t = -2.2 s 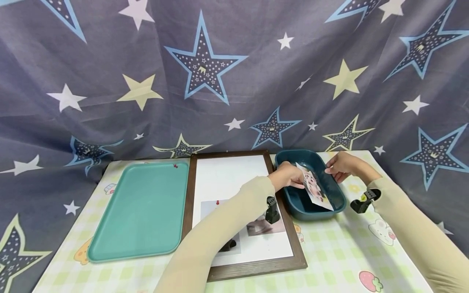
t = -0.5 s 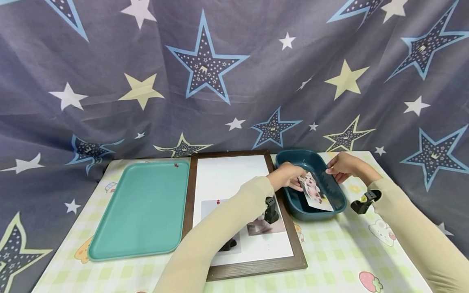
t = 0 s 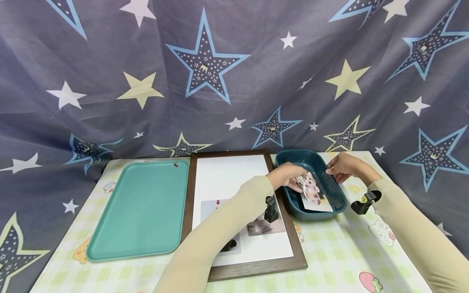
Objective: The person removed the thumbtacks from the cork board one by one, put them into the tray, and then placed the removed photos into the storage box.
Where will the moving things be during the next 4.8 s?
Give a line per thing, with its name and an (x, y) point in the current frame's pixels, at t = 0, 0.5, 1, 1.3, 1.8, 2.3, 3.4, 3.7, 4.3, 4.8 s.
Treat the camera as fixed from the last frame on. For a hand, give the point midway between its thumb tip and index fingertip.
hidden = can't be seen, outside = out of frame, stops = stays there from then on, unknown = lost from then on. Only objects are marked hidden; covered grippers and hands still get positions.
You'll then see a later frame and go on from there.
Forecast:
left hand: (296, 174) (295, 173) (297, 173) (296, 173) (296, 173) (297, 172) (294, 178) (289, 173) (244, 164) (217, 176)
right hand: (319, 170) (319, 171) (319, 170) (319, 169) (319, 170) (319, 170) (318, 171) (319, 171) (298, 147) (229, 182)

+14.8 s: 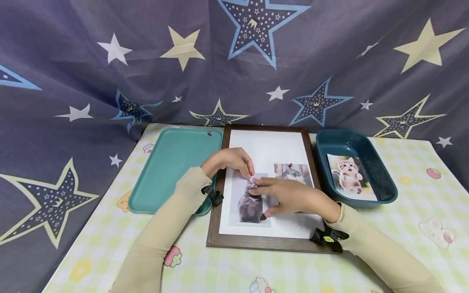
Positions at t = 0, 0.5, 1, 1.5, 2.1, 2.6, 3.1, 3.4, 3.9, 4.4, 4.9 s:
red thumbtack: (251, 176) (251, 175) (251, 175) (250, 174) (251, 172) hidden hidden hidden (204, 141) stops
left hand: (244, 175) (244, 175) (245, 175) (245, 174) (245, 171) (221, 137) (203, 135) (201, 137) (201, 140) (201, 141) (212, 138)

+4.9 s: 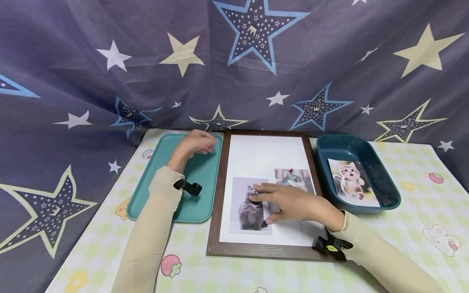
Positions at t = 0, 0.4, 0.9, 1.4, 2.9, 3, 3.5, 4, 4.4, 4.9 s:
dark grey cat photo: (251, 205) (251, 205) (251, 205) (250, 205) (252, 205) (251, 205) (252, 203) (252, 201) (249, 196) (247, 185)
left hand: (212, 143) (234, 165) (237, 172) (239, 171) (231, 188) (231, 188) (231, 185) (233, 183) (232, 177) (230, 166)

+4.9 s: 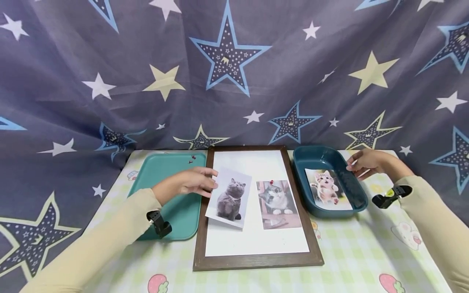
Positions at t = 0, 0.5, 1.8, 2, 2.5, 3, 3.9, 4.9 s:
dark grey cat photo: (230, 197) (247, 163) (308, 159) (310, 162) (315, 167) (316, 171) (319, 175) (321, 175)
left hand: (213, 180) (227, 152) (285, 147) (288, 150) (294, 154) (297, 158) stops

